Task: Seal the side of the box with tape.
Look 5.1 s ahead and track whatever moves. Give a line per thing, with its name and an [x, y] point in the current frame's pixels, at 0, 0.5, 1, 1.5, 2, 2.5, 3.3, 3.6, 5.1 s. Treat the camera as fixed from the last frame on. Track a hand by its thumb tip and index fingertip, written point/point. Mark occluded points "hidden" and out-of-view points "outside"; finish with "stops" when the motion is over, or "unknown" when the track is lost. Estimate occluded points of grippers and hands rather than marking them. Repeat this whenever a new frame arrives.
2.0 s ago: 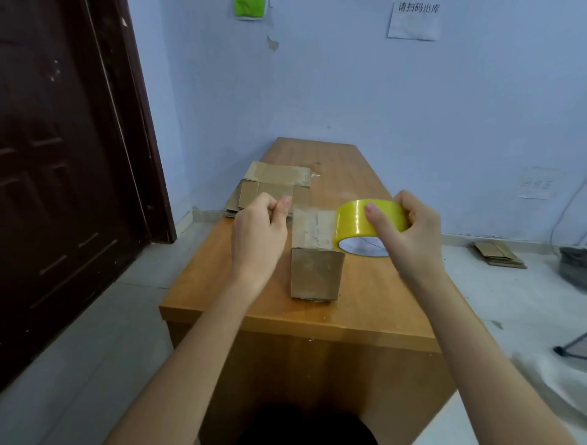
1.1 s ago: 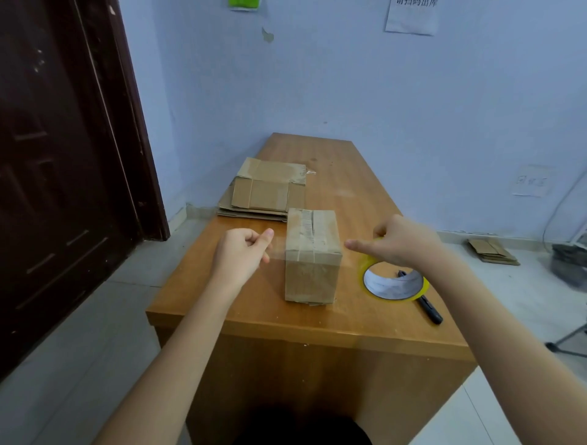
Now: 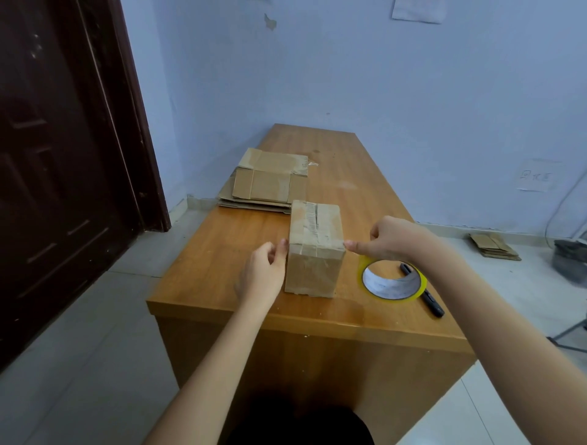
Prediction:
left hand: [285, 236]/[285, 259] [282, 235]/[278, 217] [295, 257]/[270, 225] [310, 253]/[288, 203] [323, 261]/[315, 236] [334, 266]/[332, 232] [316, 242]/[339, 216] [328, 242]/[339, 216] [329, 243]/[335, 217]
right hand: [342, 240]/[385, 248] [341, 239]/[384, 245] [336, 243]/[379, 252] [336, 242]/[379, 252] [334, 240]/[378, 249] [334, 240]/[377, 252] [391, 269]/[366, 244] [383, 284]/[372, 242] [324, 274]/[331, 246]

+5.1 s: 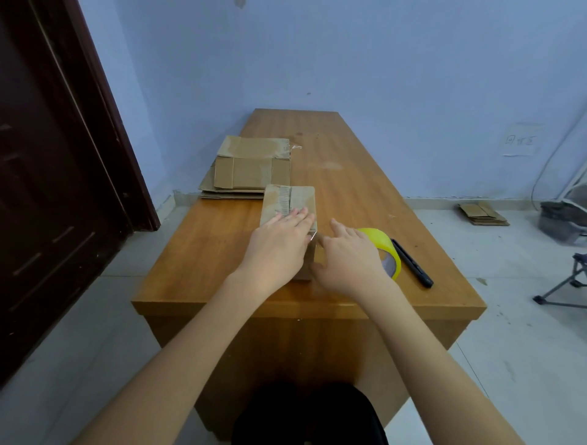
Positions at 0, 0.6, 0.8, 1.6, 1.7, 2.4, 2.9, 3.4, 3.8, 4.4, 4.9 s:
black utility knife: [412, 262] [412, 262] [412, 262] [412, 258] [416, 250] [358, 243] [352, 247] [349, 269] [387, 257] [420, 250] [402, 254]
left hand: [311, 225]/[316, 198] [311, 224]/[316, 197] [311, 224]/[317, 197] [315, 232]/[319, 199] [309, 229]/[320, 200] [313, 231]/[320, 205] [299, 229]/[319, 203] [299, 226]/[319, 203] [302, 231]/[319, 206] [337, 237]/[313, 217] [326, 219]/[310, 218]
right hand: [310, 256]/[316, 228] [305, 247]/[315, 212] [307, 266]/[316, 224] [416, 261]/[424, 260] [421, 256]/[428, 250] [355, 236]/[345, 235] [354, 236]/[343, 248] [350, 261]/[340, 276] [394, 257]/[378, 261] [425, 252]/[425, 260] [417, 262]/[420, 269]

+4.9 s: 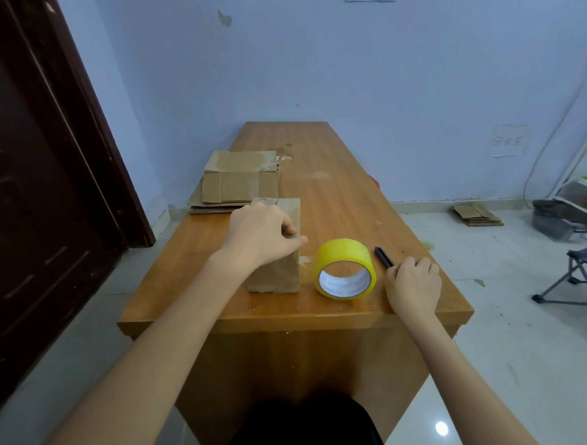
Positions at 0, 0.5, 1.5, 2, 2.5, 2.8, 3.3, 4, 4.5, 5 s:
small cardboard box: [276, 247] [279, 246] [276, 246] [276, 247] [264, 245] [264, 244] [264, 246] [263, 249] [265, 250] [265, 254]
yellow roll of packing tape: [345, 270] [345, 270] [355, 286] [359, 293] [393, 289] [366, 272] [380, 281] [357, 287] stops
black utility knife: [387, 261] hidden hidden hidden hidden hidden [403, 289] stops
left hand: [308, 230]/[294, 229] [311, 231]/[295, 228] [306, 232]/[292, 227] [307, 231]/[292, 231] [300, 227]/[278, 230] [297, 238]/[282, 222] [290, 247]/[286, 223] [294, 245]/[292, 226] [246, 252]/[257, 230] [242, 258]/[250, 242]
right hand: [404, 269]/[408, 275] [305, 232]/[310, 247] [317, 254]/[324, 263] [324, 254]/[329, 268] [357, 245]/[364, 258] [362, 236]/[360, 248] [358, 302]/[348, 281] [282, 260]/[280, 220] [289, 249]/[286, 234] [288, 254]/[283, 239]

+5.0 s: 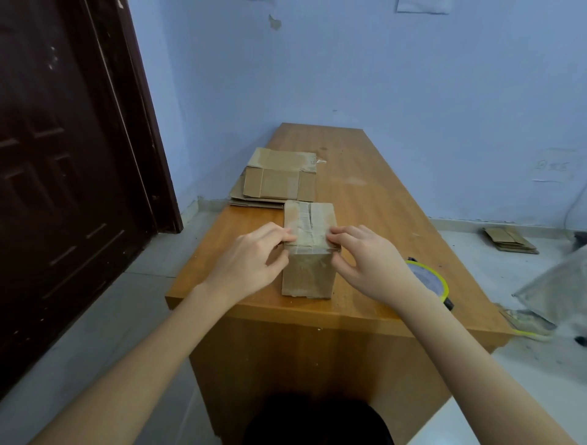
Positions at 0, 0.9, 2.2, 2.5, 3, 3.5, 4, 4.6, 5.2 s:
left hand: [289, 251]/[296, 237] [283, 265]/[294, 244] [293, 268]/[290, 244] [295, 268]/[290, 242] [300, 227]/[289, 246] [304, 258]/[288, 243] [305, 250]/[286, 240] [320, 258]/[287, 239] [292, 242]/[289, 241]
right hand: [332, 252]/[327, 238] [337, 263]/[327, 237] [327, 262]/[328, 241] [326, 272]/[329, 240] [328, 226]/[332, 242] [319, 257]/[332, 243] [317, 253]/[330, 242] [331, 251]/[328, 243] [332, 250]/[329, 240]

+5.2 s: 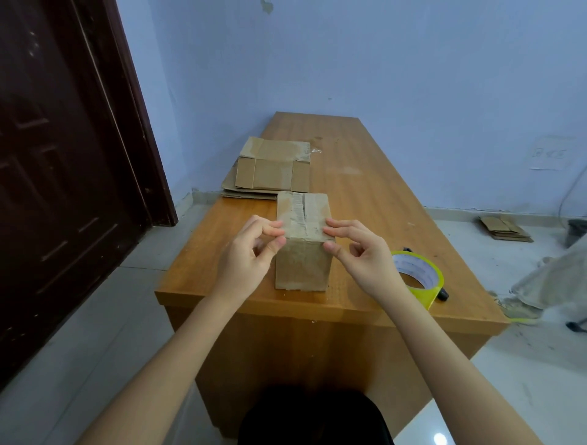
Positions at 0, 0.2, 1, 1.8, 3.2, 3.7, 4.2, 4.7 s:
small cardboard box: [304, 241] [306, 244] [314, 249] [329, 247] [330, 242] stops
yellow roll of packing tape: [415, 280] [415, 280] [415, 280] [415, 280] [415, 280] [409, 284] [469, 265] [474, 221]
left hand: [284, 235]/[281, 233] [285, 237]/[282, 234] [307, 223]/[261, 230] [304, 204]/[318, 204] [328, 243]/[333, 217] [341, 228]/[348, 214] [408, 267]/[431, 206] [390, 194]/[390, 204]
right hand: [326, 242]/[322, 231] [330, 231]/[323, 237] [316, 203]/[316, 202] [332, 229]/[367, 247] [349, 250]/[352, 190] [389, 293]/[399, 237] [446, 297]/[433, 223] [472, 208]/[456, 208]

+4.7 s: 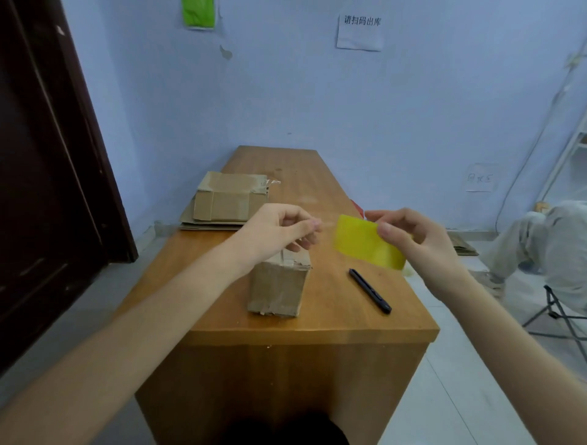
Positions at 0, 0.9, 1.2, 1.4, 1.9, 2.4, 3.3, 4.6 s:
small cardboard box: [280, 278] [280, 278] [280, 278] [280, 278] [280, 278] [280, 278] [280, 278] [271, 267]
yellow roll of packing tape: [371, 242] [352, 266] [337, 270] [342, 271] [337, 268] [335, 257] [348, 288] [340, 291]
left hand: [319, 222]/[321, 231] [266, 218]/[259, 243] [253, 228]/[250, 252] [259, 241]/[259, 260] [254, 241]/[258, 258] [251, 238]/[257, 253] [246, 238]/[242, 263] [262, 291]/[243, 271]
right hand: [377, 231]/[372, 231] [345, 230]/[376, 242] [321, 238]/[357, 249] [319, 241]/[354, 253] [314, 239]/[344, 249] [312, 232]/[352, 238] [303, 256]/[341, 266] [293, 257]/[325, 276]

